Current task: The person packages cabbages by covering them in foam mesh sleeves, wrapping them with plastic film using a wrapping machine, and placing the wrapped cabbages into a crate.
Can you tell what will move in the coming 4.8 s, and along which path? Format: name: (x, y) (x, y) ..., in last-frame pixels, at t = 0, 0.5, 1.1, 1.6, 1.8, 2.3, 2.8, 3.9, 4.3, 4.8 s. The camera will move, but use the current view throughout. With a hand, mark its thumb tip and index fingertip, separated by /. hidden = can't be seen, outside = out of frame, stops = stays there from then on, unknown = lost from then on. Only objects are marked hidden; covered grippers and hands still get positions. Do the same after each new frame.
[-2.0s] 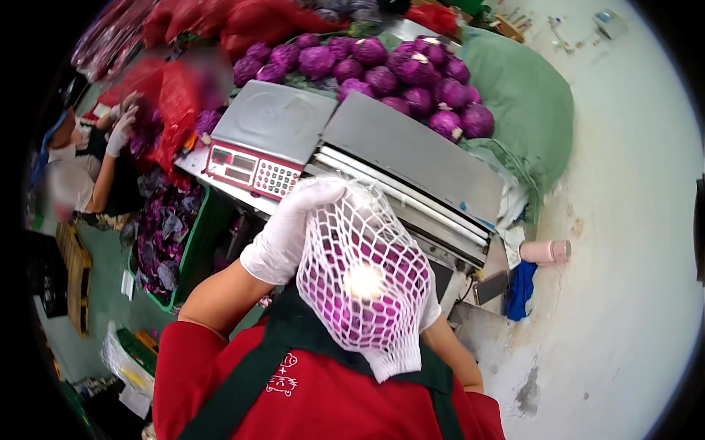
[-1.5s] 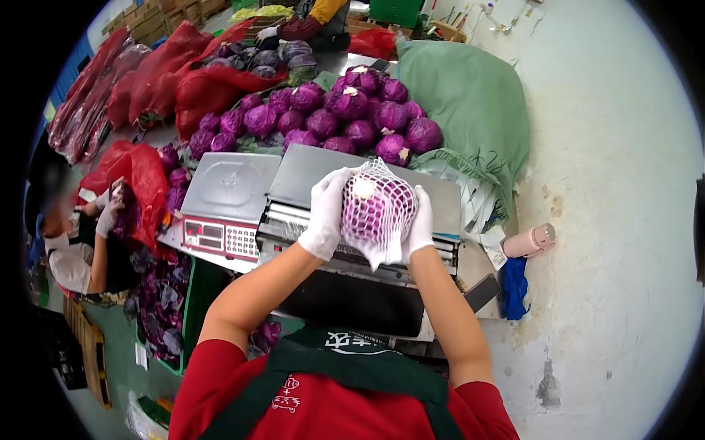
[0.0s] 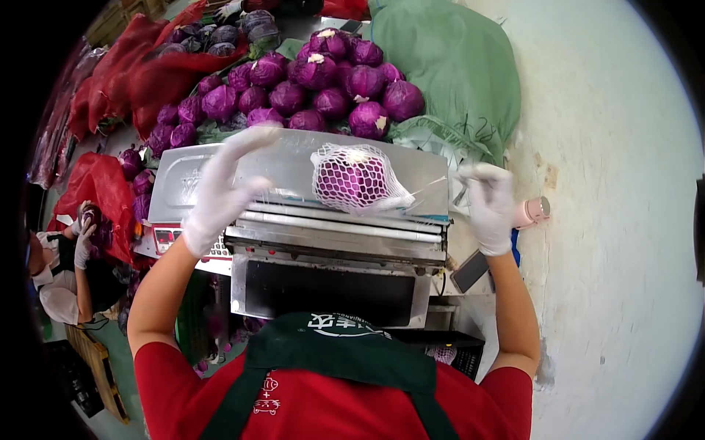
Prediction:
red cabbage in white mesh sleeve: (352, 178) (361, 196) (350, 307) (357, 339) (344, 340) (336, 391) (382, 417) (430, 418) stops
clear plastic film: (358, 187) (357, 209) (344, 297) (351, 339) (345, 339) (338, 387) (384, 418) (430, 418) stops
left hand: (276, 192)/(270, 136) (340, 171)/(350, 173) (314, 312)/(318, 305) (273, 321)/(285, 326) (313, 332)/(319, 333) (348, 362)/(360, 356) (402, 379)/(402, 387) (436, 380)/(449, 380) (423, 355)/(435, 351) (437, 397)/(445, 388)
right hand: (467, 183)/(465, 174) (384, 233)/(387, 170) (389, 325)/(375, 318) (421, 326)/(415, 339) (372, 329)/(365, 331) (338, 348)/(326, 340) (402, 420)/(403, 392) (423, 420)/(415, 416) (421, 436)/(431, 430) (438, 399)/(445, 392)

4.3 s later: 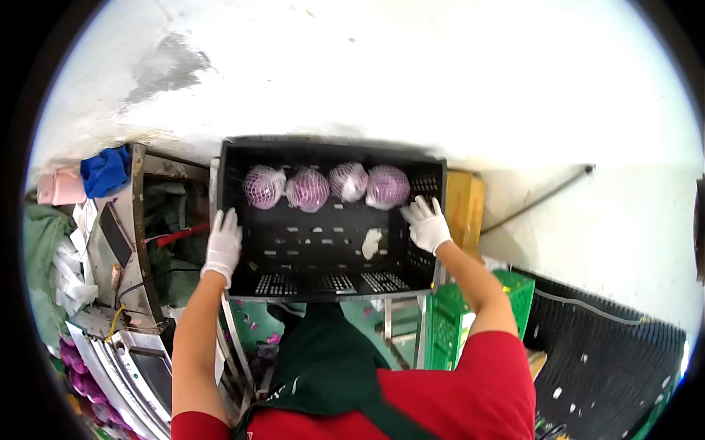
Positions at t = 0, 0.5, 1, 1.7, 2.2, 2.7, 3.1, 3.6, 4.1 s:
white foam mesh sleeve: hidden hidden hidden hidden hidden hidden (71, 281) hidden outside
left hand: (243, 249)/(239, 226) (230, 334)/(220, 309) outside outside outside outside outside unknown
right hand: (407, 224)/(398, 204) (265, 287)/(252, 274) (135, 325)/(148, 307) (141, 322)/(152, 303) (133, 315)/(141, 303) (79, 303)/(76, 304) (67, 293)/(64, 293) unknown

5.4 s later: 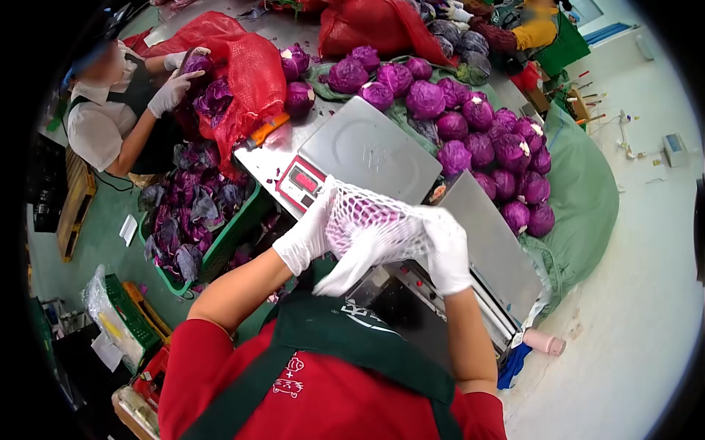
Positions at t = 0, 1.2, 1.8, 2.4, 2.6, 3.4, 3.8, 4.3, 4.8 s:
red cabbage: (359, 228) (507, 276) (508, 284) (513, 284) (510, 313) (451, 351) (393, 361) (421, 416) (426, 425)
white foam mesh sleeve: (369, 229) (507, 274) (509, 282) (514, 283) (511, 312) (451, 351) (394, 361) (421, 416) (426, 426)
clear plastic film: hidden hidden (483, 315) (512, 292) (510, 319) (448, 350) (395, 362) (424, 417) (426, 425)
left hand: (332, 181)/(367, 196) (528, 272)/(527, 258) (457, 279)/(468, 281) (499, 296)/(536, 278) (534, 302)/(517, 294) (436, 329)/(432, 338) (381, 356)/(383, 352) (464, 406)/(458, 400) (443, 398)/(441, 394)
right hand: (427, 219)/(412, 218) (536, 274)/(534, 263) (505, 333)/(506, 330) (520, 290)/(536, 272) (527, 329)/(515, 303) (467, 370)/(457, 370) (403, 373)/(401, 368) (426, 391)/(422, 379) (431, 434)/(431, 419)

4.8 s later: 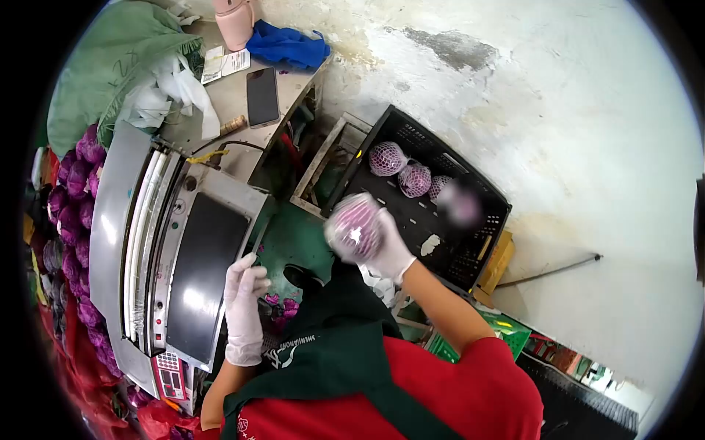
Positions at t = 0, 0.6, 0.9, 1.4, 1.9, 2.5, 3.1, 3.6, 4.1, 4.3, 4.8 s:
red cabbage: (356, 228) (373, 184) hidden hidden hidden (299, 212) hidden hidden hidden hidden hidden
red cabbage: (115, 366) (115, 366) (115, 366) (113, 366) (102, 378) (125, 363) (121, 363) (121, 363) (121, 363) (121, 363) (127, 362)
white foam mesh sleeve: (356, 228) (373, 184) hidden hidden hidden (299, 212) hidden hidden hidden hidden hidden
white foam mesh sleeve: hidden hidden hidden hidden hidden hidden (83, 116) (113, 316) (122, 355) (123, 391) (123, 363)
clear plastic film: (356, 228) (374, 184) hidden hidden hidden hidden hidden hidden hidden hidden hidden
left hand: (250, 271)/(254, 260) (204, 329)/(202, 317) (150, 385)/(147, 382) (103, 364)/(115, 381) (99, 379)/(101, 384) (118, 361)/(110, 365) (91, 373)/(87, 367) (95, 327)/(96, 324) (140, 372)/(141, 359) (122, 399)/(125, 396) (128, 374)/(127, 369)
right hand: (378, 211)/(347, 213) (361, 165)/(372, 158) (275, 169)/(286, 158) (260, 169)/(271, 159) (253, 173)/(263, 169) (230, 144)/(229, 140) (90, 123)/(88, 112) (99, 306)/(102, 306) (101, 332)/(105, 333) (114, 380)/(112, 376) (106, 347)/(108, 346)

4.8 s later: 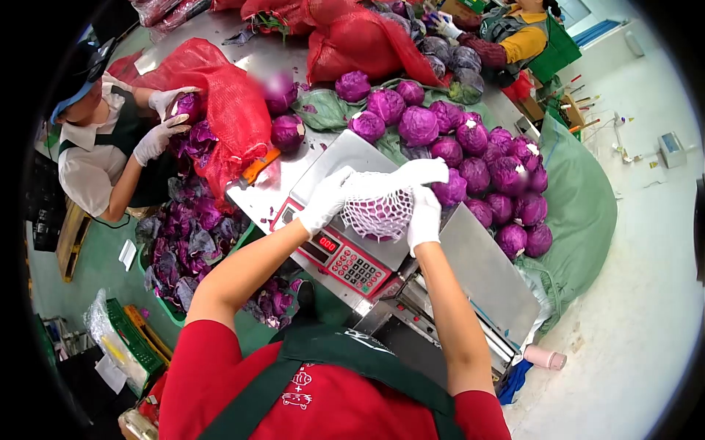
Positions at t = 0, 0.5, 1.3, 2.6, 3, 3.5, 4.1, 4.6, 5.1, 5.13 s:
red cabbage: (378, 207) (383, 372) (518, 348) (517, 315) (512, 308) (462, 378) (445, 377) (398, 388) (407, 429) (402, 428)
white foam mesh sleeve: (381, 200) (384, 379) (517, 352) (516, 316) (512, 308) (461, 378) (445, 376) (397, 388) (406, 429) (402, 427)
clear plastic film: hidden hidden hidden (493, 344) (504, 312) (464, 366) (445, 378) (399, 389) (411, 431) (407, 430)
left hand: (357, 183)/(361, 182) (362, 283)/(390, 322) (529, 346)/(535, 329) (470, 327)/(468, 325) (491, 323)/(527, 289) (482, 360)/(462, 366) (421, 370)/(414, 373) (398, 382)/(393, 382) (458, 427)/(458, 424) (455, 427)/(453, 425)
right hand: (413, 189)/(407, 183) (432, 382)/(406, 374) (542, 338)/(521, 324) (509, 364)/(509, 365) (524, 309)/(533, 290) (476, 396)/(465, 375) (460, 399)/(452, 397) (408, 391)/(406, 390) stops

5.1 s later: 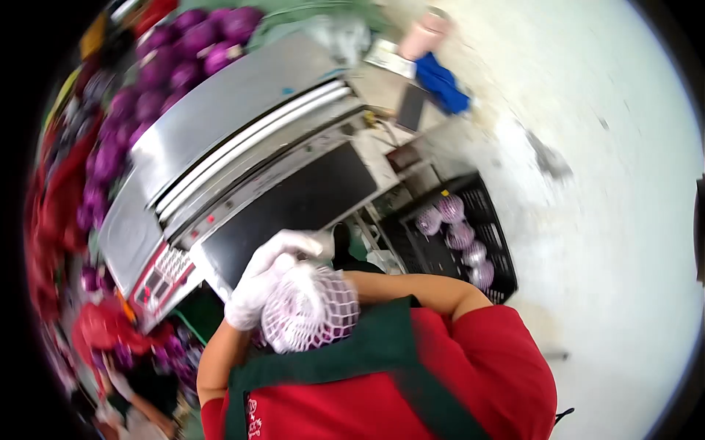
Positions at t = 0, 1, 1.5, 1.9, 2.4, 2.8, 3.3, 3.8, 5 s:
red cabbage: (310, 307) (438, 247) hidden hidden hidden hidden hidden hidden hidden
red cabbage: (89, 278) (89, 278) (89, 278) (89, 278) (86, 282) (73, 257) (115, 229) hidden (92, 276)
white foam mesh sleeve: (310, 307) (437, 247) hidden hidden hidden hidden hidden hidden hidden
white foam mesh sleeve: hidden hidden hidden hidden hidden hidden hidden (364, 37) (278, 220)
clear plastic film: (310, 307) (439, 247) hidden hidden hidden hidden hidden hidden hidden
left hand: (300, 259)/(308, 254) (389, 223)/(385, 223) (285, 240)/(291, 230) (103, 271)/(97, 275) (87, 273)/(83, 292) (70, 263)/(71, 263) (121, 229)/(100, 234) (108, 251)/(97, 261) (192, 208)/(180, 194)
right hand: (284, 267)/(280, 272) (458, 244)/(447, 241) (441, 202)/(440, 198) (405, 163)/(398, 167) (356, 139)/(358, 148) (387, 157)/(383, 164) (412, 137)/(408, 137) (372, 37)/(366, 36) (225, 207)/(235, 209)

